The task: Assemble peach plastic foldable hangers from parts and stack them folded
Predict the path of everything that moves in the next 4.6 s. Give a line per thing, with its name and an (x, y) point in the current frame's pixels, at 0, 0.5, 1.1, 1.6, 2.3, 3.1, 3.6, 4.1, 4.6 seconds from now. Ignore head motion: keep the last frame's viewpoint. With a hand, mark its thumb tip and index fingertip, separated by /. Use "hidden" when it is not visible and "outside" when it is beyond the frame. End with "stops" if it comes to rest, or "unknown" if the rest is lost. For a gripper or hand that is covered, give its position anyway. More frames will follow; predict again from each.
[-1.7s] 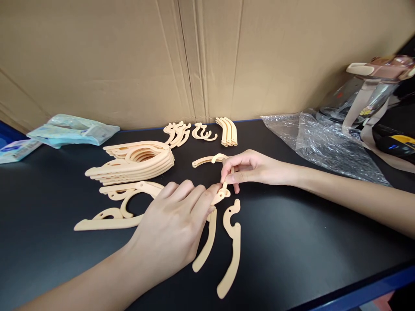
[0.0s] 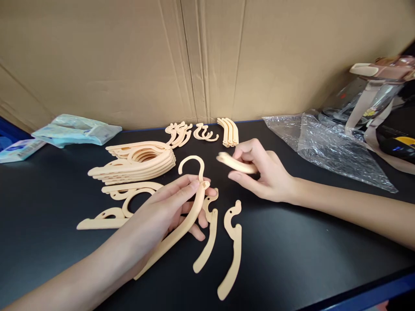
peach hanger main arm (base of hanger): (180, 232) (178, 237) (177, 248) (178, 249) (182, 243) (194, 238) (202, 239) (211, 213) (215, 212)
peach hanger hook: (195, 159) (208, 168) (203, 161) (204, 161) (202, 160) (195, 165) (190, 174) (194, 165) (204, 169)
peach hanger grooved main arm: (237, 164) (224, 191) (228, 199) (229, 202) (229, 202) (231, 167) (199, 169) (203, 158) (209, 163)
left hand: (205, 179)/(213, 191) (211, 179)/(220, 188) (217, 189)/(218, 195) (219, 192)/(219, 203) (225, 197)/(216, 209) (228, 198)/(220, 207) (226, 203)/(232, 211) (229, 214)/(227, 191) (212, 213)/(226, 186)
right hand: (230, 172)/(235, 168) (223, 197)/(236, 194) (224, 208)/(237, 195) (226, 208)/(242, 199) (224, 205)/(246, 201) (220, 199)/(223, 181) (227, 197)/(212, 195) (224, 202)/(214, 189) (220, 202)/(223, 179)

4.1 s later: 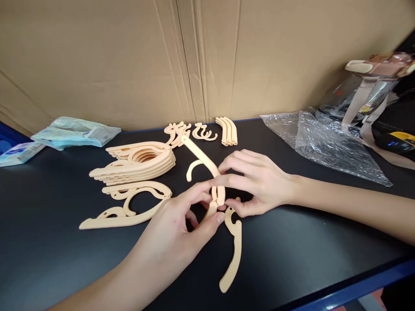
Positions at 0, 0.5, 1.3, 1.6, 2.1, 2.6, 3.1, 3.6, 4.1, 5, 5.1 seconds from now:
peach hanger main arm (base of hanger): (211, 210) (216, 209) (227, 187) (231, 182) (238, 188) (234, 194) (240, 190) (245, 192) (244, 194) stops
peach hanger hook: (194, 164) (203, 167) (218, 159) (223, 155) (226, 154) (227, 154) (227, 154) (227, 158) stops
peach hanger grooved main arm: (202, 157) (209, 162) (219, 153) (223, 149) (230, 147) (233, 148) (234, 149) (233, 152) stops
peach notched hanger extension: (210, 237) (210, 237) (211, 206) (206, 189) (216, 239) (212, 209) (206, 201) (222, 206) (222, 209) (216, 222) (216, 222)
left hand: (229, 211)/(227, 188) (213, 210)/(226, 184) (210, 208)/(202, 212) (179, 223)/(199, 209) (183, 199)/(192, 197) (201, 210)/(204, 220) (205, 208)/(202, 219) (220, 207)/(204, 231) (221, 215)/(207, 232) (235, 225)/(213, 238) (239, 226)/(213, 239)
right hand: (224, 199)/(213, 187) (220, 200)/(222, 177) (228, 155)/(233, 158) (238, 152)/(240, 158) (239, 189)/(235, 179) (241, 194)/(235, 191) (242, 193)/(234, 194) (245, 201)/(238, 198) (246, 202)/(239, 199) (245, 204)/(240, 199) (245, 205)/(240, 200)

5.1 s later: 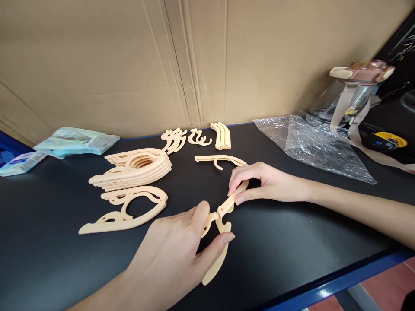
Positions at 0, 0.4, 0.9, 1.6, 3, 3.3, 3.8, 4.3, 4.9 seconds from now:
peach hanger main arm (base of hanger): (233, 198) (233, 200) (233, 205) (233, 208) (236, 206) (240, 218) (238, 203) (228, 215) (225, 205)
peach hanger hook: (216, 164) (214, 164) (213, 170) (213, 170) (217, 177) (218, 172) (223, 174) (217, 170) (216, 168)
peach hanger grooved main arm: (221, 157) (220, 157) (217, 163) (216, 162) (222, 168) (226, 165) stops
peach notched hanger extension: (207, 223) (207, 223) (210, 224) (212, 225) (151, 232) (159, 223) (211, 186) (197, 185) hidden
left hand: (228, 226)/(205, 240) (224, 218)/(205, 233) (232, 224)/(205, 233) (220, 222)/(207, 238) (205, 228)/(207, 235) (204, 250)/(218, 244) (202, 212)/(221, 214) (219, 222)/(205, 228) (203, 216)/(222, 206)
right hand: (235, 206)/(231, 201) (235, 208)/(232, 203) (235, 213)/(232, 208) (235, 214)/(233, 210) (233, 170)/(228, 174) (233, 171)/(227, 176) (233, 173)/(226, 175) (234, 175)/(224, 173) (234, 178)/(225, 174)

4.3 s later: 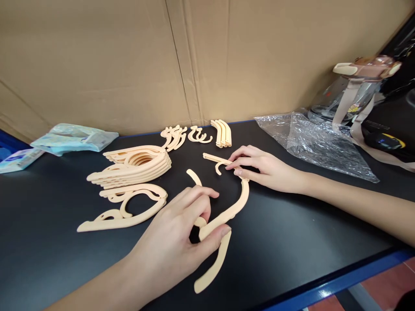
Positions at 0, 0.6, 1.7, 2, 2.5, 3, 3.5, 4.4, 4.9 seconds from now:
peach hanger main arm (base of hanger): (229, 213) (226, 203) (204, 176) (202, 170) (198, 169) (193, 168) (190, 170) (182, 176) (180, 176)
peach hanger hook: (218, 168) (216, 166) (217, 173) (215, 176) (216, 177) (212, 171) (208, 173) (199, 178) (198, 178)
peach hanger grooved main arm: (226, 162) (225, 162) (226, 180) (222, 183) (220, 202) (224, 186) (220, 196) (223, 209) (219, 211)
peach notched hanger extension: (197, 183) hidden (209, 167) (208, 169) (205, 167) (203, 162) (201, 163) (198, 169) (197, 168)
peach notched hanger extension: (222, 250) (222, 250) (222, 250) (222, 250) (222, 250) (216, 250) (261, 206) (251, 182) (245, 190)
left hand: (220, 220)/(205, 227) (204, 214)/(223, 204) (199, 203)/(211, 195) (209, 207)/(218, 189) (210, 208)/(217, 187) (194, 201)/(208, 192) (203, 203)/(199, 201) (212, 213)/(228, 202) (215, 214)/(222, 216)
right hand: (234, 172)/(225, 171) (235, 176)/(225, 172) (235, 189)/(220, 183) (234, 200)/(217, 191) (234, 215)/(222, 201) (233, 225)/(215, 221) (247, 196)/(254, 211) (252, 187)/(256, 192) (249, 194)/(243, 196)

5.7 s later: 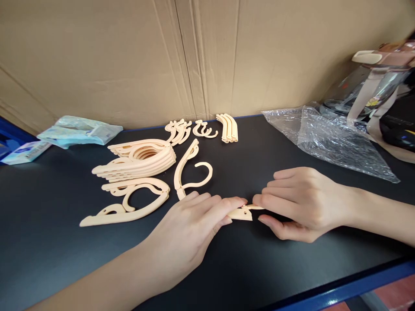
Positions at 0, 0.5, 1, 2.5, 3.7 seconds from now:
peach hanger main arm (base of hanger): (180, 166) (185, 166) (190, 165) (196, 165) (202, 161)
peach hanger hook: (209, 170) (216, 174) (221, 176) (226, 179) (225, 165)
peach hanger grooved main arm: (235, 214) (238, 222) (239, 227) (238, 231) (230, 228)
peach notched hanger extension: (192, 154) (196, 154) (202, 154) (210, 156) (211, 154)
peach notched hanger extension: (257, 207) (262, 219) (264, 226) (272, 218) (236, 218)
left hand: (224, 217)/(244, 207) (228, 218)/(232, 227) (229, 224)/(234, 233) (226, 231)/(235, 242) (203, 195)/(219, 175)
right hand: (262, 214)/(261, 211) (266, 233)/(260, 213) (265, 242)/(262, 215) (258, 255)/(256, 209) (259, 278)/(256, 231)

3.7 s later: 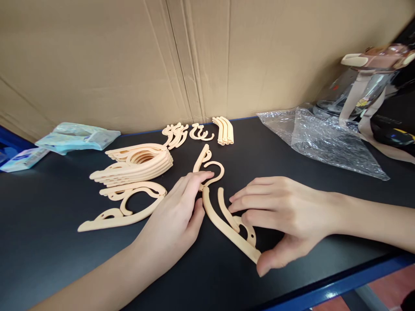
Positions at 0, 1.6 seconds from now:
peach hanger main arm (base of hanger): (198, 164) (224, 224)
peach hanger hook: (220, 168) (215, 199)
peach hanger grooved main arm: (226, 229) (237, 192)
peach notched hanger extension: (206, 157) (205, 209)
peach notched hanger extension: (232, 219) (239, 201)
left hand: (199, 197)/(215, 177) (230, 228)/(223, 177)
right hand: (253, 277)/(251, 231) (245, 220)/(227, 196)

